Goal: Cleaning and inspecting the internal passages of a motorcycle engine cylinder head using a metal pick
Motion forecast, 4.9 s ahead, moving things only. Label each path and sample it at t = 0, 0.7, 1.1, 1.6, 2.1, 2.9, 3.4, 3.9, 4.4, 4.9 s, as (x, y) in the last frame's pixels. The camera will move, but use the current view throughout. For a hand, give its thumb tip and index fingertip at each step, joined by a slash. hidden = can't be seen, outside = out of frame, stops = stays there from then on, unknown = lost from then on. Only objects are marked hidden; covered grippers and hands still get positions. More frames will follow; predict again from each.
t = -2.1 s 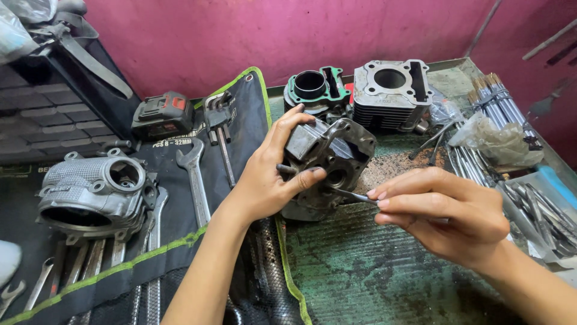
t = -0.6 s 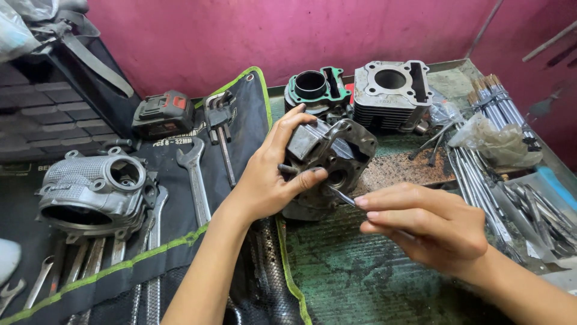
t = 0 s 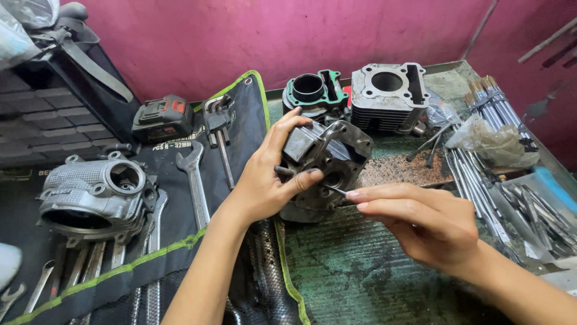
thin silver-handled brush: (370, 202) (375, 206) (373, 207) (375, 204) (408, 205) (387, 225) (367, 231) (363, 232) (377, 231) (373, 233)
left hand: (320, 174)/(309, 124) (319, 172)/(309, 123) (319, 173)/(309, 124) (320, 173)/(309, 124) (319, 172)/(309, 123) (305, 160)/(312, 119) (305, 156)/(312, 118) (306, 156)/(313, 118) (315, 165)/(316, 122) (321, 169)/(321, 123)
right hand: (377, 214)/(360, 209) (366, 229)/(367, 205) (364, 231)/(365, 203) (368, 225)/(369, 203) (403, 212)/(405, 195) (401, 249)/(391, 228) (368, 254)/(361, 237) (369, 257)/(360, 241) (390, 256)/(378, 239) (381, 255)/(368, 241)

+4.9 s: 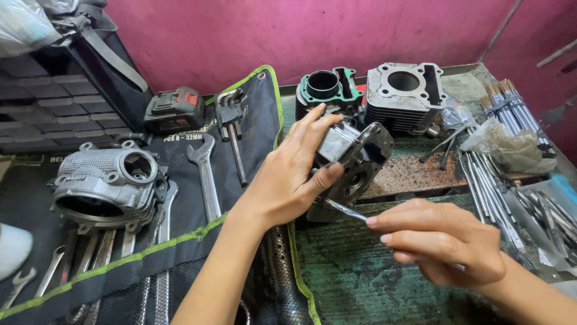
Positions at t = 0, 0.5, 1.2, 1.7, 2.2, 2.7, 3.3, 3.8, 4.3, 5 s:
thin silver-handled brush: (391, 232) (404, 242) (406, 248) (398, 242) (459, 218) (474, 188) (437, 200) (443, 191) (444, 192) (440, 209)
left hand: (341, 165)/(340, 119) (344, 167)/(342, 122) (352, 175)/(347, 123) (353, 176)/(349, 124) (347, 173)/(348, 123) (324, 152)/(331, 115) (321, 152)/(330, 119) (327, 152)/(331, 119) (334, 155)/(337, 120) (333, 161)/(343, 122)
right hand: (399, 254)/(386, 240) (416, 268)/(403, 251) (414, 271)/(398, 254) (398, 260)/(389, 247) (485, 236)/(462, 214) (496, 215)/(469, 183) (452, 204)/(442, 192) (463, 196)/(456, 192) (459, 199)/(454, 188) (469, 224)/(441, 203)

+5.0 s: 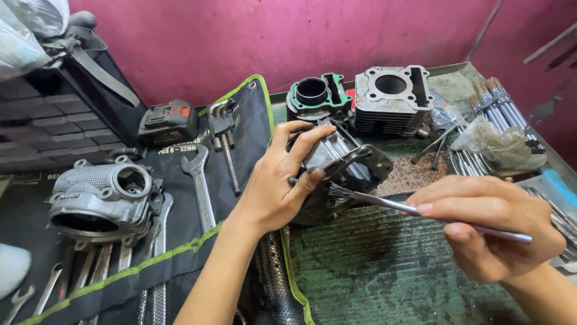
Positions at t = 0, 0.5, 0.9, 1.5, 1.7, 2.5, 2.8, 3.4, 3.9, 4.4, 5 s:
dark metal cylinder head: (338, 172) (340, 174) (341, 173) (338, 172) (335, 170) (333, 171) (332, 171) (328, 171) stops
thin silver-handled brush: (426, 213) (408, 206) (412, 208) (470, 178) (458, 192) (437, 192) (410, 218) (409, 183) (419, 177) (428, 168) (409, 184)
left hand: (320, 169)/(331, 129) (309, 168)/(330, 130) (308, 165)/(330, 130) (306, 160)/(328, 129) (299, 155)/(324, 124) (292, 153)/(320, 126) (290, 152)/(319, 126) (288, 151)/(315, 124) (282, 147)/(310, 121) stops
right hand: (453, 227)/(427, 207) (430, 218)/(413, 203) (439, 217)/(420, 200) (515, 184)/(481, 179) (502, 199)/(467, 194) (458, 202)/(440, 187) (379, 223)/(379, 216) (411, 178)/(404, 183) (419, 171)/(414, 180) (431, 157)/(427, 169) (413, 178)/(407, 184)

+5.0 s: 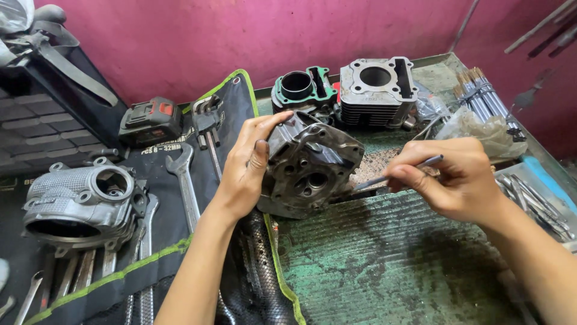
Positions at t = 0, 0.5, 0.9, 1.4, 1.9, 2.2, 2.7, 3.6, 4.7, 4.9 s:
thin silver-handled brush: (391, 176) (396, 163) (387, 172) (394, 166) (401, 162) (388, 180) (390, 177) (386, 187) (368, 199) (365, 200)
right hand: (395, 170)/(389, 176) (397, 157)/(393, 164) (392, 165)/(386, 170) (393, 161)/(390, 163) (402, 159)/(395, 162) (392, 175)/(384, 180) (395, 172)/(387, 177) (397, 191)/(385, 187) (375, 205)/(362, 198) (372, 208)/(358, 201)

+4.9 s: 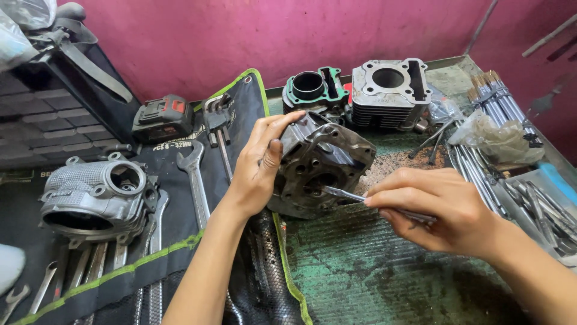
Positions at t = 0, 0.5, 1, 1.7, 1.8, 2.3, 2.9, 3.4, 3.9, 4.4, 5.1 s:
thin silver-handled brush: (377, 203) (373, 218) (385, 202) (377, 209) (377, 209) (374, 210) (373, 213) (373, 214) (371, 217) (373, 216) (367, 219)
right hand: (384, 211)/(370, 204) (373, 226)/(363, 217) (387, 206)/(376, 203) (381, 217)/(369, 209) (381, 216)/(368, 208) (378, 217)/(365, 209) (377, 222)/(364, 212) (376, 223)/(363, 212) (375, 226)/(361, 216) (373, 223)/(362, 215) (370, 231)/(359, 219)

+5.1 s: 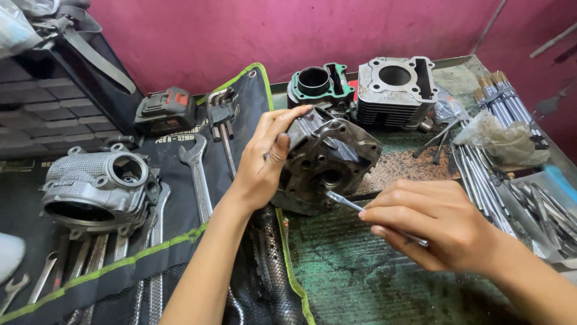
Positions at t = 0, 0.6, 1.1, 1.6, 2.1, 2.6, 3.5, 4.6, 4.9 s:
thin silver-handled brush: (373, 216) (376, 213) (363, 216) (364, 215) (351, 218) (356, 221) (434, 195) (471, 159) (475, 161)
left hand: (281, 136)/(309, 110) (282, 136)/(309, 110) (282, 137)/(310, 110) (281, 137)/(310, 110) (281, 136)/(309, 111) (280, 137)/(307, 110) (281, 137)/(309, 114) (287, 144)/(314, 118) (289, 144)/(318, 120)
right hand: (376, 229)/(365, 216) (378, 227)/(366, 213) (370, 236)/(360, 219) (361, 233)/(359, 215) (372, 238)/(348, 222) (344, 243)/(347, 214) (478, 217)/(446, 194) (525, 155)/(491, 158) (521, 159)/(484, 158)

